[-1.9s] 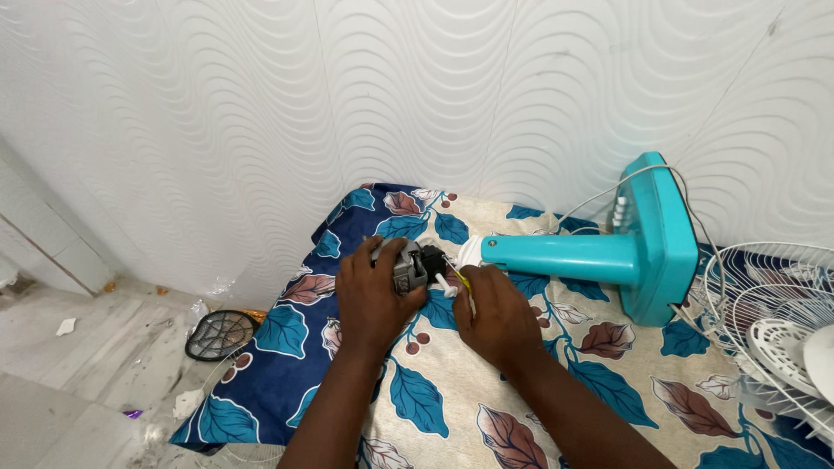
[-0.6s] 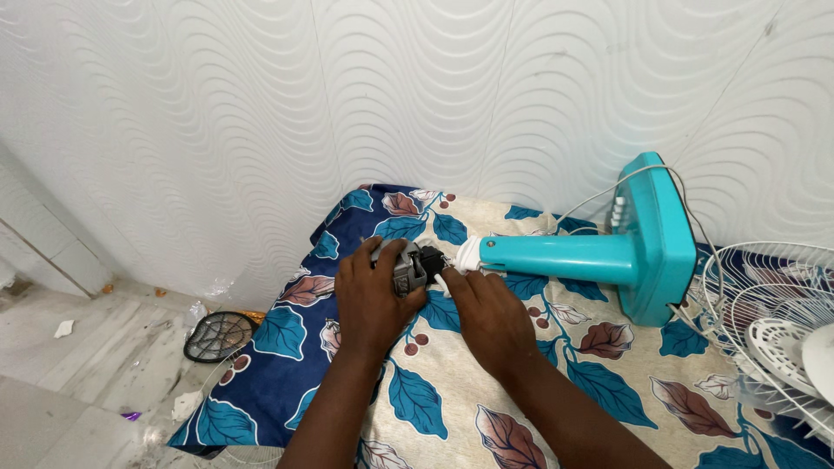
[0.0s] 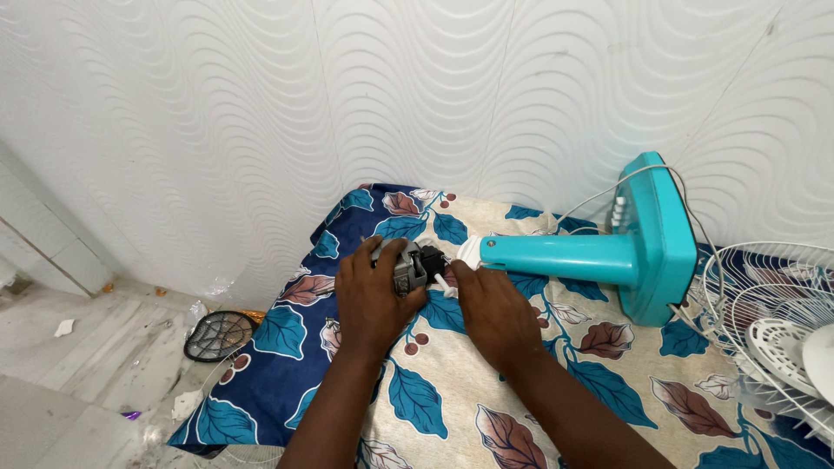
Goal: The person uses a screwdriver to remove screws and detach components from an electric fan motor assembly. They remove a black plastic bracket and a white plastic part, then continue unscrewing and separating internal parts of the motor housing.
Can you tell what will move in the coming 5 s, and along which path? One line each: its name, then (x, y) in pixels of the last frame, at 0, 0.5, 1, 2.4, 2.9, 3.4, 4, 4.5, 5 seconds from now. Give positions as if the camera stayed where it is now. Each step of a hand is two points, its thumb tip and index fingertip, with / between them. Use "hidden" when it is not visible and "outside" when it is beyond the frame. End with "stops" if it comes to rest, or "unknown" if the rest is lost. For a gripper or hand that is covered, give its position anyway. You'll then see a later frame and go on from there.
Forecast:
yellow-handled screwdriver: (448, 263) (455, 272) (450, 264) (458, 273) (449, 264) (477, 280) stops
left hand: (421, 291)/(401, 241) (418, 289)/(400, 241) (419, 290)/(401, 241) (420, 292)/(403, 242) (419, 290)/(401, 242) (418, 291)/(415, 246) (417, 285)/(410, 263) (417, 292)/(425, 257) (433, 285)/(425, 262)
right hand: (460, 291)/(455, 267) (451, 291)/(461, 261) (460, 298)/(445, 266) (460, 289)/(462, 263) (465, 293)/(453, 266) (471, 286)/(474, 275) (476, 277)/(481, 273) (465, 286)/(473, 278) (465, 285)/(473, 277)

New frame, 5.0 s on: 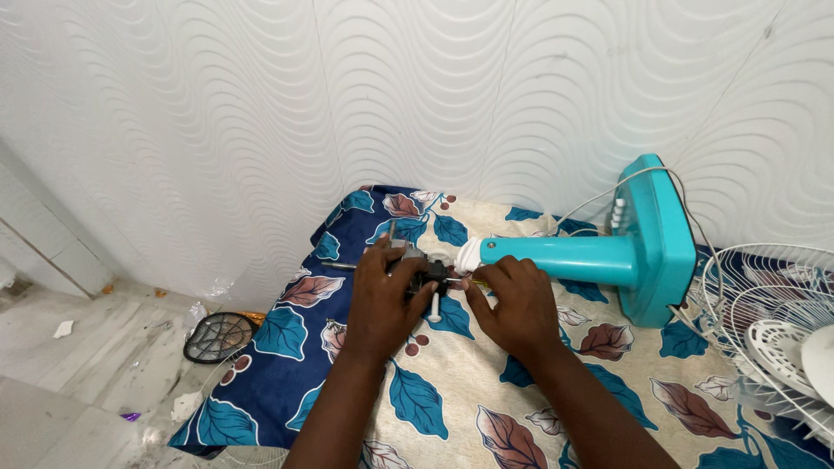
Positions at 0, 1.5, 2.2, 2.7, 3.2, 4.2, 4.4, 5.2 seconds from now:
yellow-handled screwdriver: (473, 281) (460, 280) (460, 280) hidden hidden (456, 276) (461, 278) (474, 309)
left hand: (434, 286)/(425, 263) (433, 286)/(428, 267) (436, 286)/(430, 266) (436, 288)/(431, 271) (434, 288)/(430, 270) (437, 287)/(414, 242) stops
right hand: (466, 286)/(474, 278) (462, 293)/(471, 297) (458, 293)/(469, 286) (451, 290)/(462, 288) (448, 299)/(461, 306) (464, 290)/(465, 279) (465, 292)/(469, 277) (460, 288)/(454, 297)

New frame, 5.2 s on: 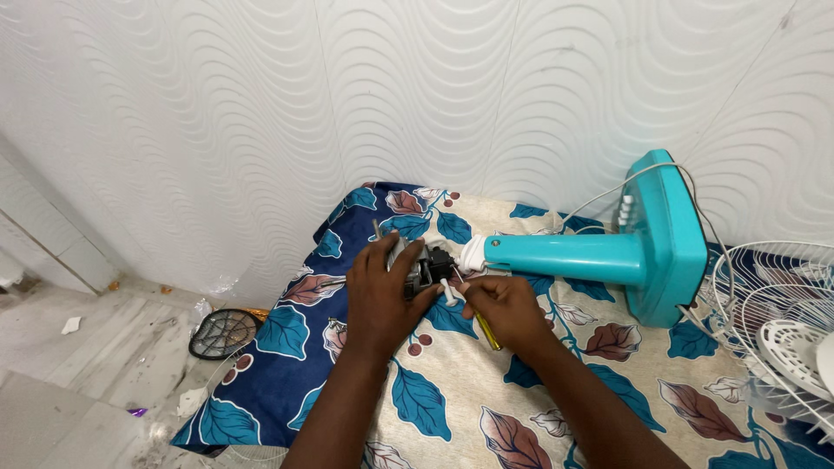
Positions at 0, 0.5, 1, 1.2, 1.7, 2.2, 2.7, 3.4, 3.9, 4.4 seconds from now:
yellow-handled screwdriver: (477, 310) (476, 311) (459, 279) (459, 275) (463, 283) (474, 311) (473, 308) (469, 294) (461, 282) (469, 291)
right hand: (463, 288)/(457, 298) (459, 290)/(452, 300) (454, 288)/(454, 299) (460, 289)/(467, 291) (455, 287)/(464, 286) (461, 287)/(451, 295) (465, 289)/(449, 289) (456, 291)/(459, 280) (458, 285)/(454, 283) (462, 293)/(465, 281)

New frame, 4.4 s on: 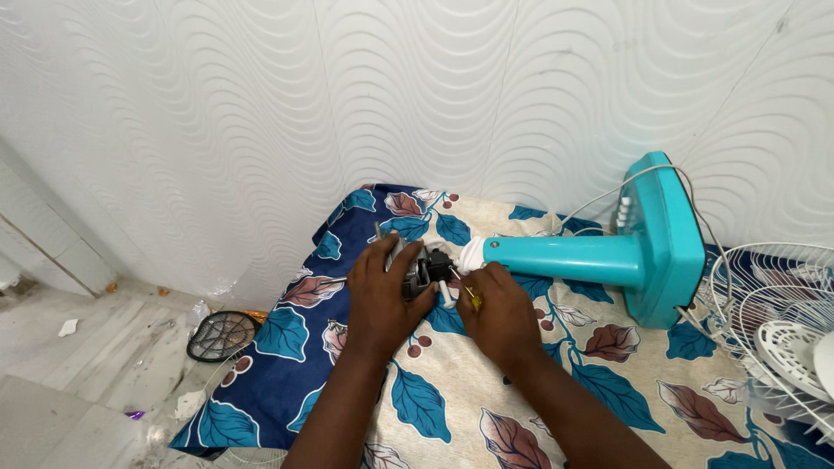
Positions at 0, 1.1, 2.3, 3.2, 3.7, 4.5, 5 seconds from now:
yellow-handled screwdriver: (469, 292) (467, 295) hidden (464, 287) (469, 314) (475, 306) (473, 308)
right hand: (462, 294)/(465, 282) (448, 298)/(454, 285) (440, 290)/(455, 283) (461, 290)/(453, 282) (456, 305)/(451, 292) (468, 285)/(446, 288) (453, 291)/(447, 289)

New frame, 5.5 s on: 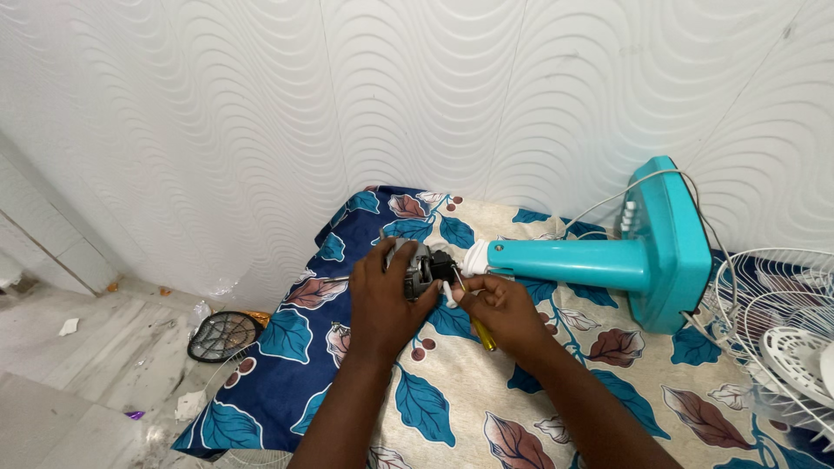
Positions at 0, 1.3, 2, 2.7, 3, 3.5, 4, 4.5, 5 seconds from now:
yellow-handled screwdriver: (476, 311) (473, 311) (475, 311) (478, 311) (478, 307) (467, 309) (457, 272) (466, 283) (478, 291)
right hand: (455, 296)/(455, 295) (448, 297)/(455, 294) (465, 293)/(463, 289) (457, 287)/(476, 296) (477, 288)/(473, 289) (460, 300)/(473, 287) (462, 305)/(455, 292) (468, 296)/(475, 291) (470, 297)/(471, 278)

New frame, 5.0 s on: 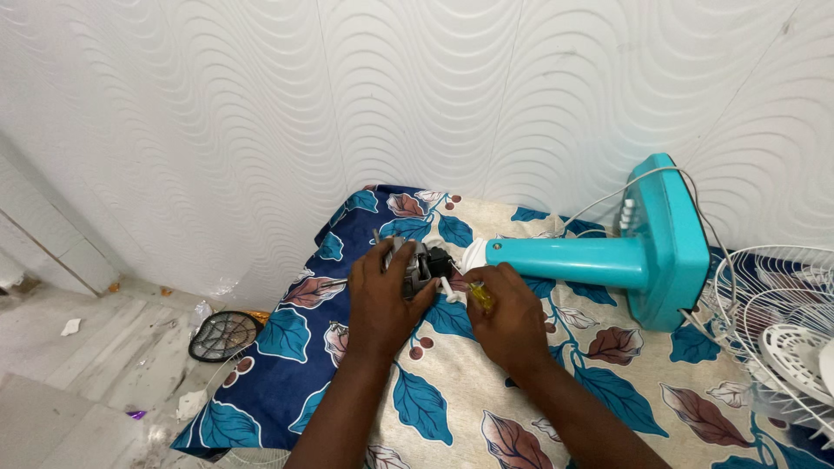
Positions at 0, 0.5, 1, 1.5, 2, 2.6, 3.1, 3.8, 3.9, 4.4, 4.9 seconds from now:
yellow-handled screwdriver: (477, 290) (473, 289) (458, 269) (466, 283) (471, 288) (466, 282) (455, 267) (455, 267) (456, 268) (475, 297) (482, 298)

